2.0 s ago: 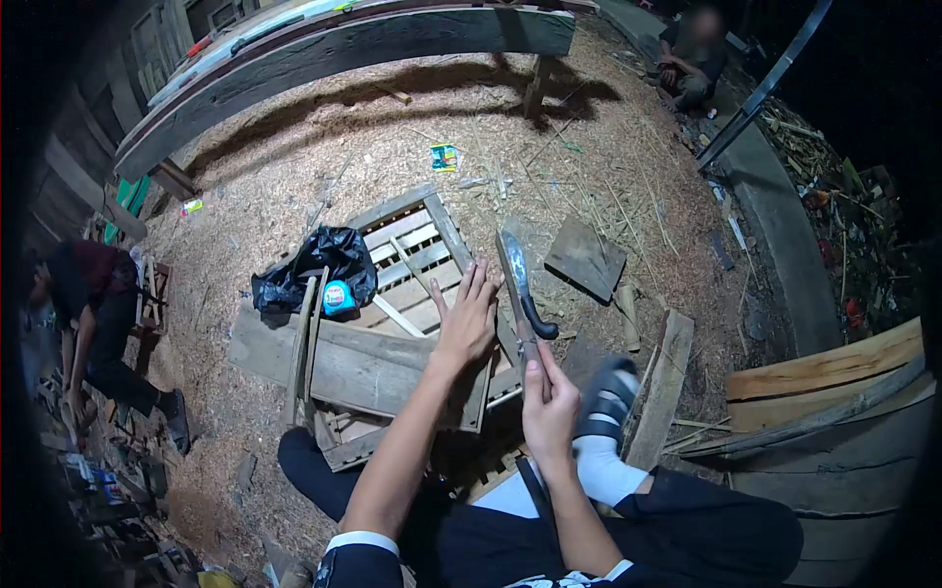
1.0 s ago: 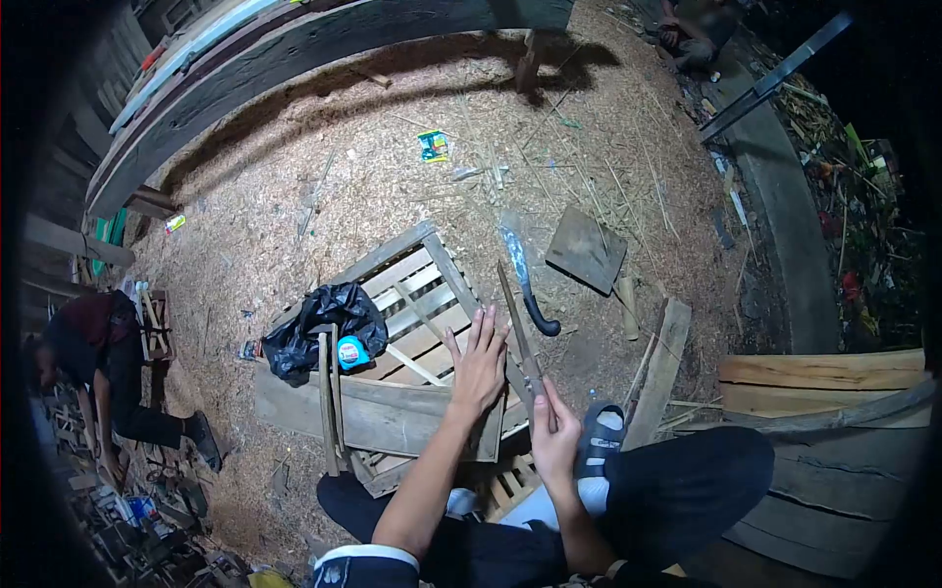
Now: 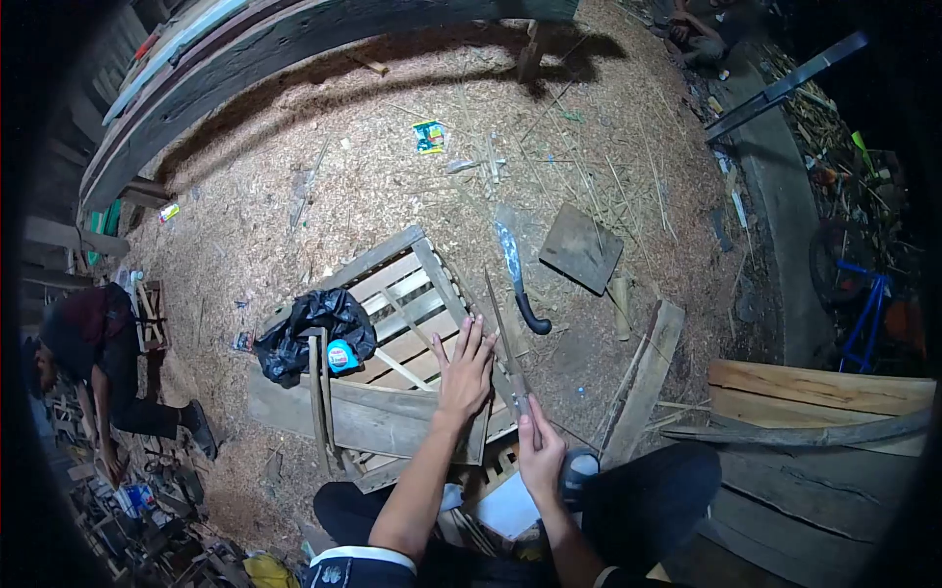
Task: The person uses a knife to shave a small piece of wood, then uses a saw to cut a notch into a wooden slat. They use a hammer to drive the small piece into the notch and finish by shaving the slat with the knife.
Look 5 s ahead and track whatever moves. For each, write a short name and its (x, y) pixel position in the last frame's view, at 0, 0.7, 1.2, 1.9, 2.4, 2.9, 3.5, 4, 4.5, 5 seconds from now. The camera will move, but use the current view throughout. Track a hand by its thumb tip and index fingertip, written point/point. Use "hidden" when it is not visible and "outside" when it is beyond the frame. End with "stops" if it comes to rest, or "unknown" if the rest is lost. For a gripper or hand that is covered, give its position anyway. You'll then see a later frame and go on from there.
right hand: (523, 415)/(529, 394) (534, 412)/(539, 388) (534, 409)/(536, 387) (531, 426)/(537, 403) (529, 419)/(531, 398) (529, 402)/(533, 379) (538, 424)/(542, 399) (533, 404)/(536, 382) (533, 398)/(533, 377) (535, 421)/(539, 398)

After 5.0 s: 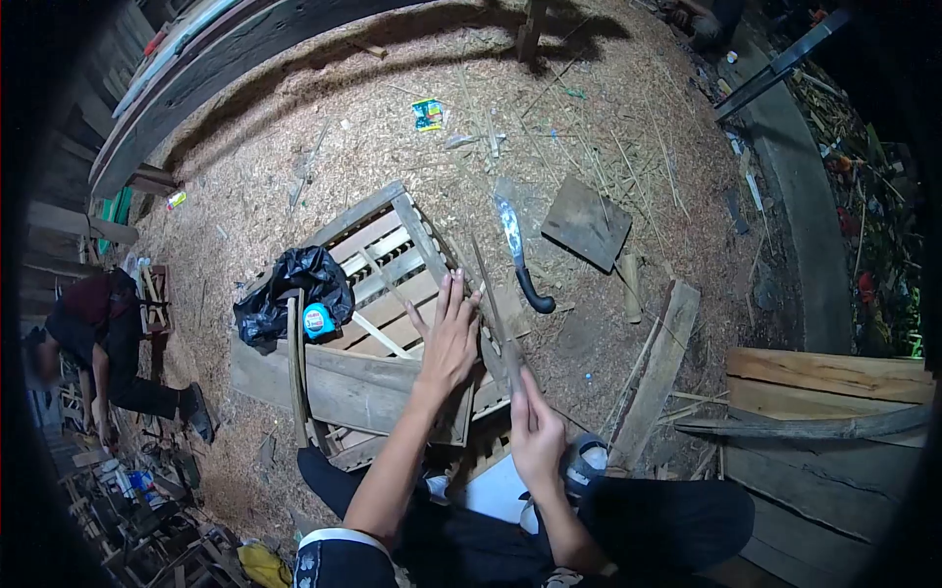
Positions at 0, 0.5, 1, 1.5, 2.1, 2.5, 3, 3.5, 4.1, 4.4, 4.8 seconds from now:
hand saw with brown handle: (497, 320) (504, 333) (500, 320) (497, 316) (504, 339) (493, 303) (497, 319) (533, 347) (524, 335) (481, 334) (406, 278)
thin bamboo stick: (411, 400) (412, 398) (411, 401) (412, 403) (412, 398) (412, 399) (412, 400) (414, 400) (415, 404) (359, 418) (347, 413)
left hand: (471, 318)/(476, 292) (474, 314)/(477, 289) (474, 315)/(477, 288) (471, 315)/(475, 285) (473, 312)/(475, 284) (471, 314)/(475, 286) (473, 315)/(477, 289) (474, 318)/(475, 294) (473, 315)/(470, 291) (434, 354)/(438, 314) (404, 368)/(406, 334)
right hand: (519, 392)/(524, 366) (528, 403)/(533, 376) (521, 379)/(526, 355) (519, 379)/(525, 353) (525, 400)/(530, 373) (509, 355)/(513, 333) (522, 374)/(524, 353) (542, 393)/(545, 376) (534, 380)/(544, 353) (494, 375)/(508, 345) (440, 340)/(438, 309)

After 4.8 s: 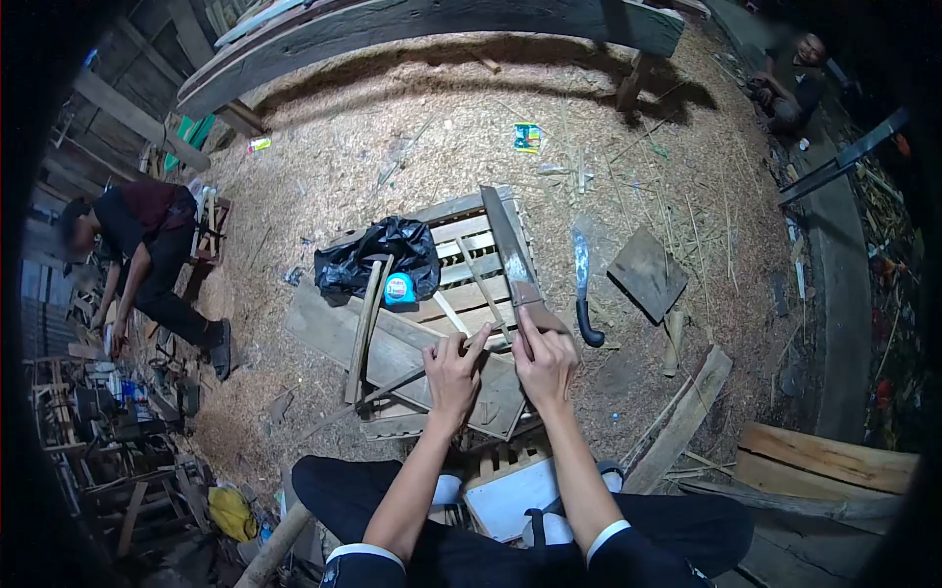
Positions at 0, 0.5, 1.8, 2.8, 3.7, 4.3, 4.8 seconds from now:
hand saw with brown handle: (515, 268) (473, 238) stops
thin bamboo stick: (408, 379) (412, 372) (390, 386) (424, 360) (439, 341) stops
wide grey wooden plank: (400, 357) (400, 357) (400, 357) (417, 342) (408, 329) stops
left hand: (473, 353)/(488, 321) (476, 355)/(490, 321) (463, 377)/(469, 344) (491, 398)/(492, 373) (494, 356)/(479, 316) (459, 320)/(455, 299) (459, 319)/(453, 296)
right hand: (519, 334)/(525, 305) (505, 326)/(508, 312) (478, 346)/(481, 347) (524, 285)/(537, 284) (523, 255)/(535, 258) (511, 252)/(522, 253) (514, 253)/(522, 257)

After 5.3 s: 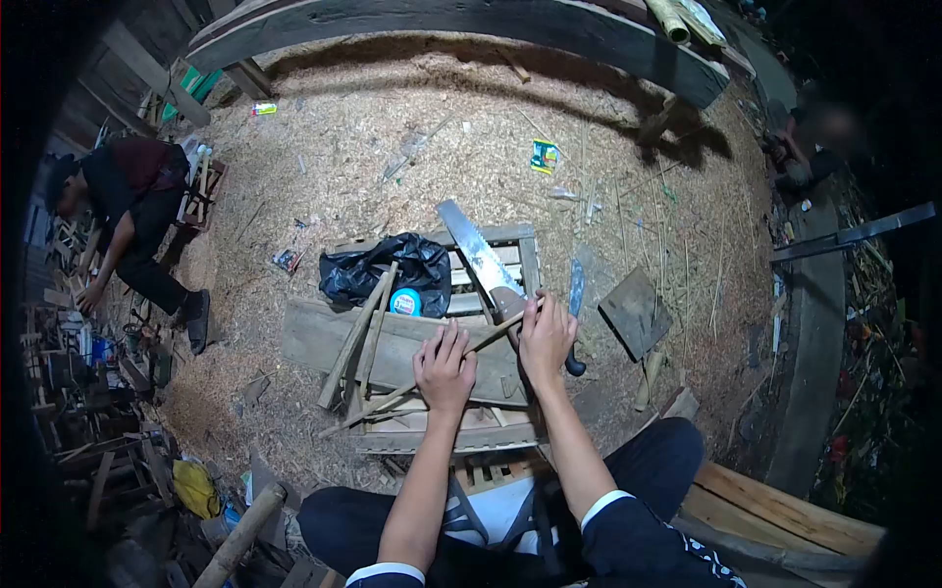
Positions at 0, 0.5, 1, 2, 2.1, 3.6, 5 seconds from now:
thin bamboo stick: (434, 370) (434, 372) (425, 380) (415, 430) (427, 438) (455, 431) (457, 431)
left hand: (466, 350)/(464, 330) (467, 349)/(465, 328) (472, 348)/(466, 332) (462, 400)/(458, 385) (464, 406)/(459, 392) (482, 411)/(482, 393) (476, 413)/(489, 388)
right hand: (531, 298)/(541, 291) (530, 298)/(543, 288) (523, 305)/(533, 297) (511, 360)/(513, 343) (507, 363)/(508, 348) (506, 388)/(501, 376) (512, 383)/(507, 368)

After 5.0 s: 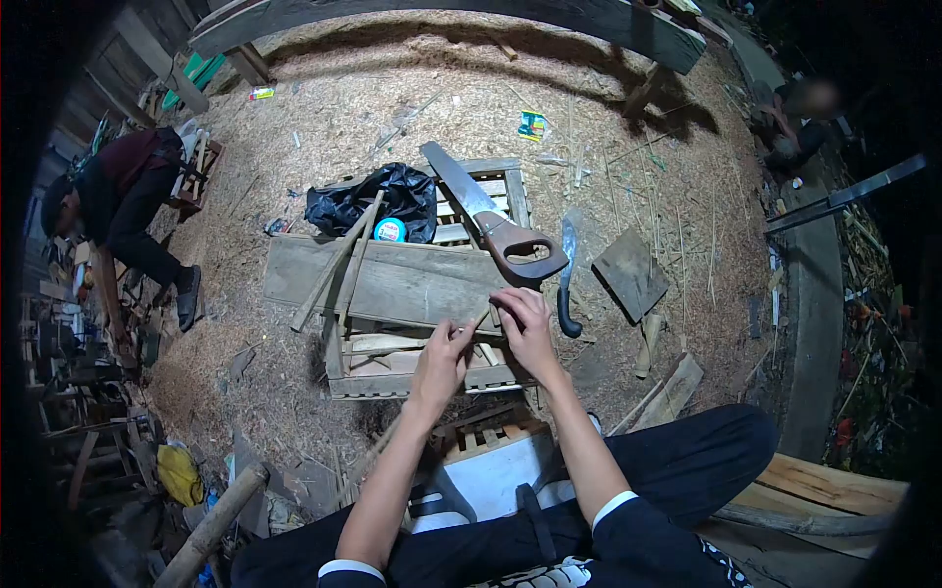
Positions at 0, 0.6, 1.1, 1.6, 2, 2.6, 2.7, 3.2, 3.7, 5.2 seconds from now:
thin bamboo stick: (442, 365) (451, 370) (455, 370) (456, 367) (471, 328) (502, 367) (502, 372) (510, 402) (513, 379) (522, 394)
left hand: (462, 347)/(476, 314) (472, 344)/(477, 320) (474, 341)/(476, 318) (475, 340)/(478, 312) (493, 309)/(494, 265) (518, 355)/(515, 336) (512, 357)/(508, 340) (515, 371)/(516, 355) (507, 376)/(507, 358) (512, 393)/(511, 376)
right hand: (501, 308)/(495, 291) (500, 310)/(493, 292) (500, 311)/(492, 293) (489, 313)/(491, 298) (509, 283)/(509, 260) (538, 345)/(536, 317) (533, 348)/(532, 327) (528, 371)/(530, 347) (526, 368)/(523, 341) (526, 399)/(525, 369)

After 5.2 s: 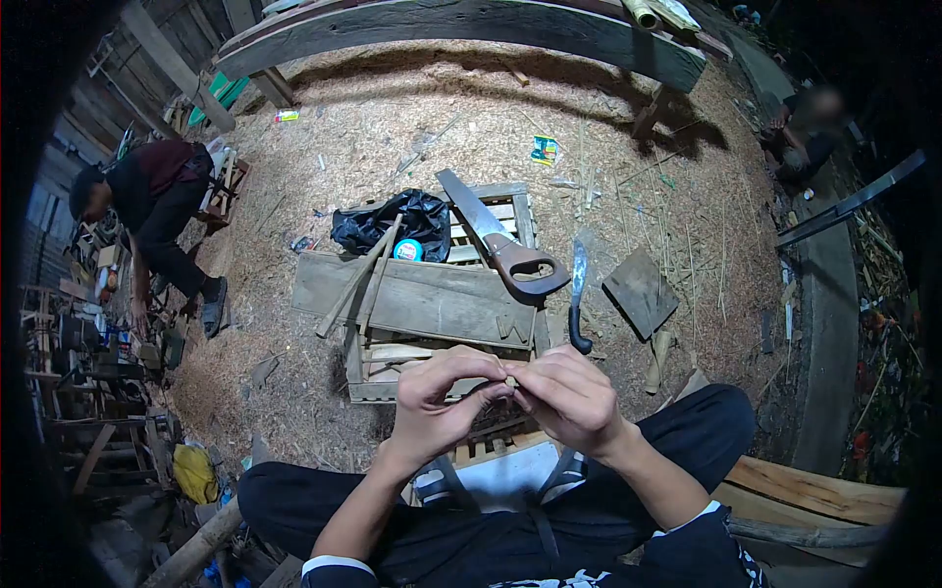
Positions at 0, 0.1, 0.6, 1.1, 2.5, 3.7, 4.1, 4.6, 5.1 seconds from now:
thin bamboo stick: (509, 387) (509, 387) (510, 390) (520, 398) (532, 367) (500, 391) (507, 372) (445, 371) (403, 382)
left hand: (501, 386)/(499, 370) (502, 386)/(498, 370) (503, 392)/(497, 375) (499, 379)/(499, 362) (518, 337)/(528, 291) (522, 344)/(521, 310) (531, 352)/(526, 309) (530, 335)/(533, 307) (472, 366)/(480, 348)
right hand: (514, 392)/(509, 363) (514, 392)/(509, 363) (519, 392)/(515, 374) (516, 384)/(514, 359) (537, 326)/(533, 292) (536, 329)/(526, 303) (554, 308)/(552, 283) (563, 317)/(566, 291) (517, 355)/(503, 343)

